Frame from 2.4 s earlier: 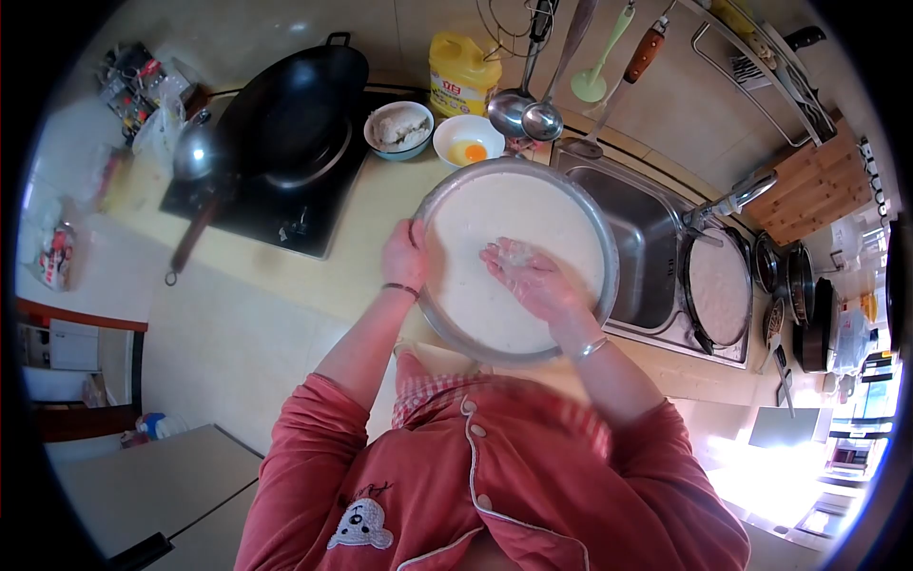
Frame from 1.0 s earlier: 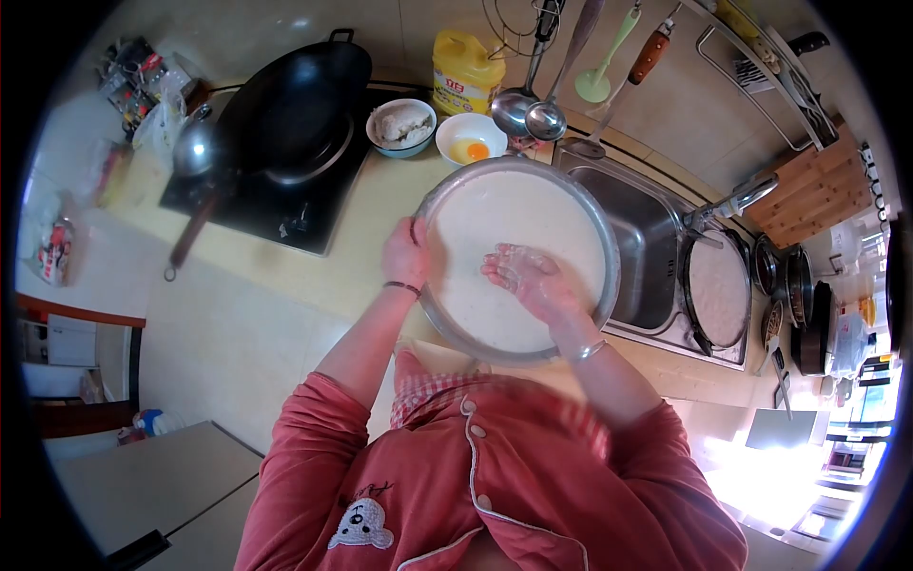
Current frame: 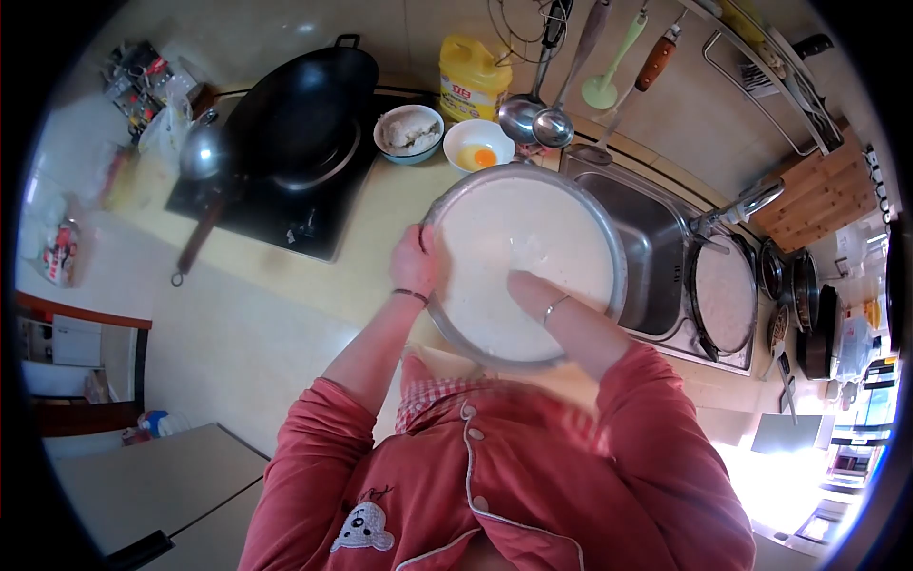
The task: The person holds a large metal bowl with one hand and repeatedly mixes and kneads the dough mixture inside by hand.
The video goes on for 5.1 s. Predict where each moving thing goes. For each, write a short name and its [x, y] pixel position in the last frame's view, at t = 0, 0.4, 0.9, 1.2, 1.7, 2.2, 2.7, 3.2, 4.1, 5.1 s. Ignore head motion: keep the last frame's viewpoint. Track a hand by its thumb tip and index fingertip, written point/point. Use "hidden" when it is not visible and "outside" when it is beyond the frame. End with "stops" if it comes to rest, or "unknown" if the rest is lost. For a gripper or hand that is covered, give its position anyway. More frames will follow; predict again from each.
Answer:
right hand: [517, 287]/[516, 290] [534, 322]/[532, 325] [511, 326]/[512, 322] [516, 275]/[505, 275] [531, 269]/[519, 263] [517, 271]/[510, 262] [528, 260]/[514, 269] [521, 270]/[511, 274] [515, 248]/[517, 248] [520, 343]/[523, 343]

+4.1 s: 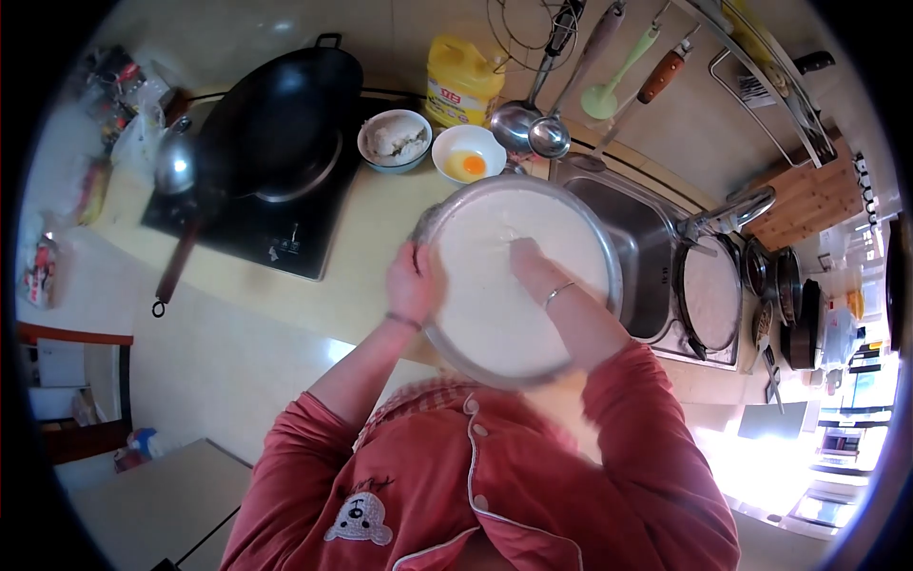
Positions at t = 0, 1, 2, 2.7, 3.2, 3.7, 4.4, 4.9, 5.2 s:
right hand: [507, 259]/[509, 258] [517, 355]/[519, 355] [531, 280]/[517, 269] [523, 282]/[514, 270] [526, 277]/[515, 276] [534, 273]/[515, 281] [513, 288]/[507, 278] [522, 272]/[510, 285] [533, 268]/[523, 292]

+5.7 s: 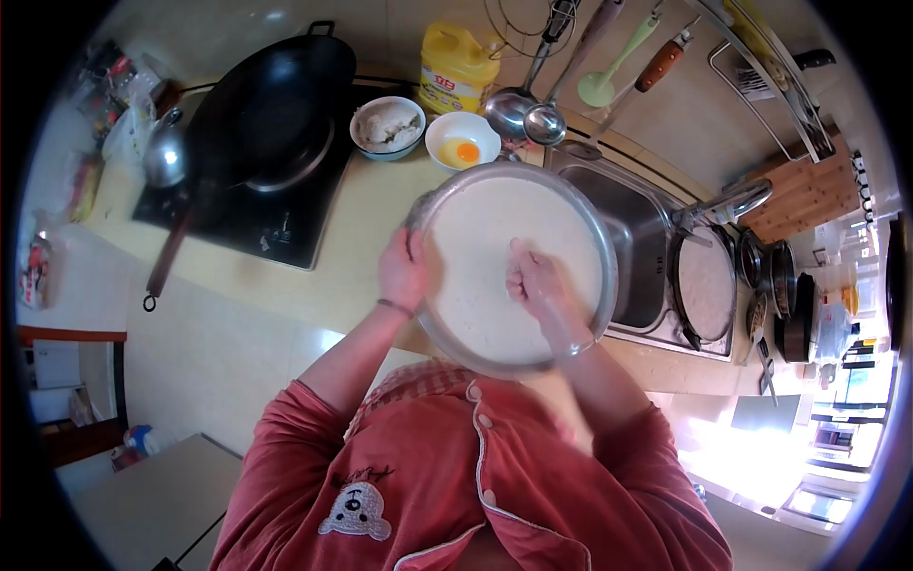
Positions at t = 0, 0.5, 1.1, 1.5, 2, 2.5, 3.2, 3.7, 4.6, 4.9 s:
right hand: [514, 245]/[512, 270] [487, 232]/[493, 238] [474, 269]/[475, 266] [467, 322]/[465, 321] [486, 307]/[482, 302] [518, 252]/[513, 276] [529, 258]/[514, 252] [535, 256]/[515, 251] [532, 252]/[511, 251] [512, 251]/[501, 244]

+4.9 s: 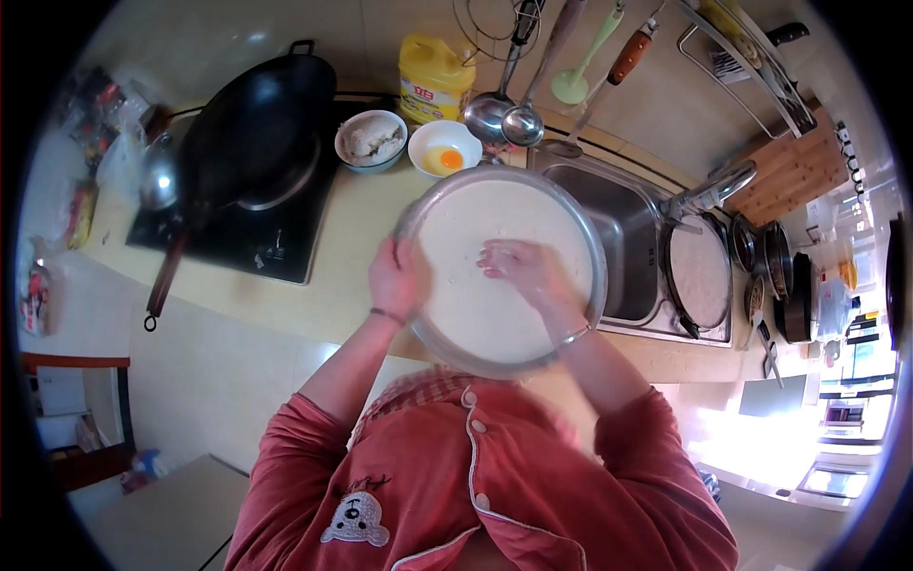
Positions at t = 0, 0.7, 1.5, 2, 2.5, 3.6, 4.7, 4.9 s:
right hand: [497, 252]/[487, 246] [513, 262]/[512, 263] [509, 341]/[510, 343] [480, 276]/[470, 281] [498, 264]/[483, 263] [505, 270]/[492, 262] stops

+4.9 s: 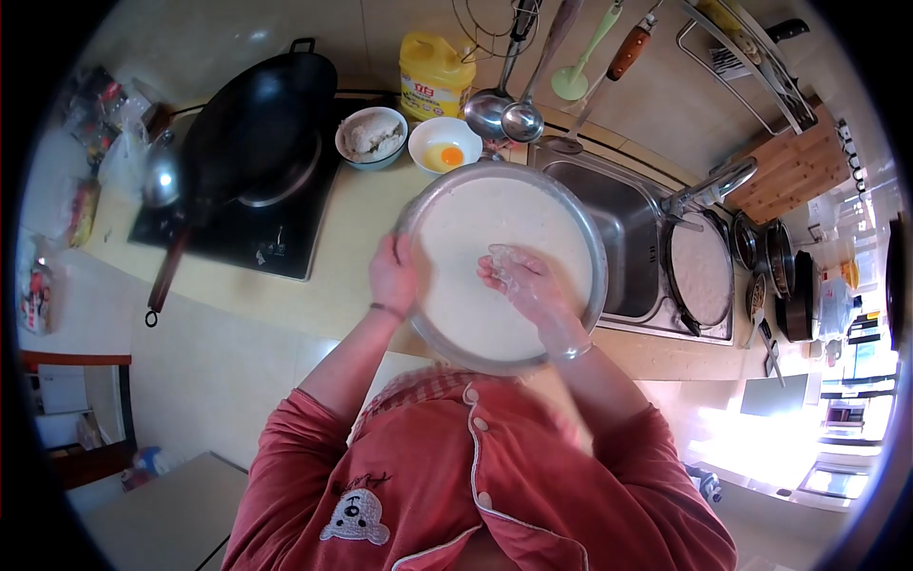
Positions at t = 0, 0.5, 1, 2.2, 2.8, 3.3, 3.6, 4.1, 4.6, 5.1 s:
right hand: [506, 258]/[493, 251] [515, 252]/[493, 260] [505, 265]/[493, 258] [529, 255]/[502, 262] [512, 271]/[506, 281] [528, 253]/[497, 258] [513, 268]/[496, 263] [519, 254]/[505, 261] [493, 278]/[497, 279] [500, 251]/[505, 251]

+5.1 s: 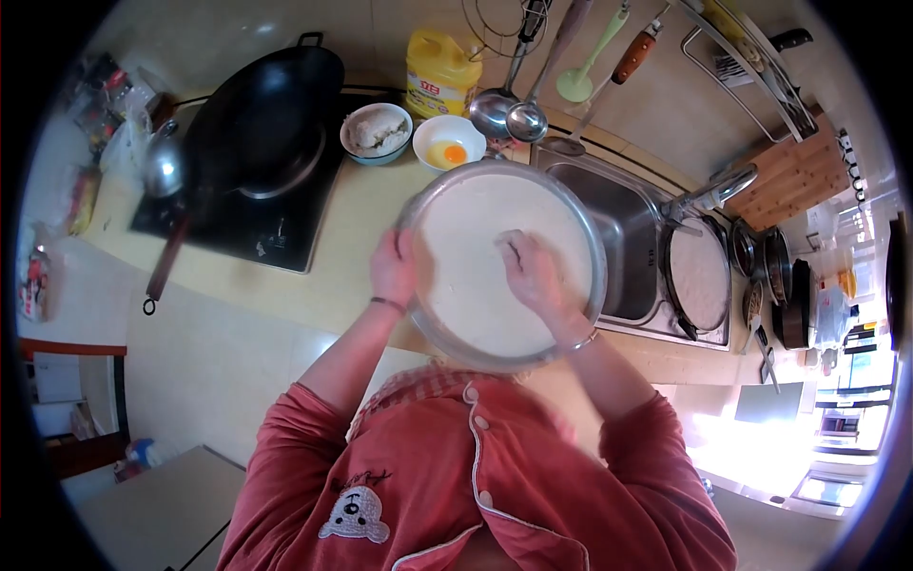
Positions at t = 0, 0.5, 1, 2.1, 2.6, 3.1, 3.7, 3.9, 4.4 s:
right hand: [502, 249]/[507, 249] [487, 226]/[487, 214] [458, 273]/[459, 276] [495, 271]/[490, 274] [509, 274]/[499, 264] [512, 264]/[504, 265] [510, 272]/[497, 260] [509, 268]/[498, 262] [506, 257]/[504, 271]

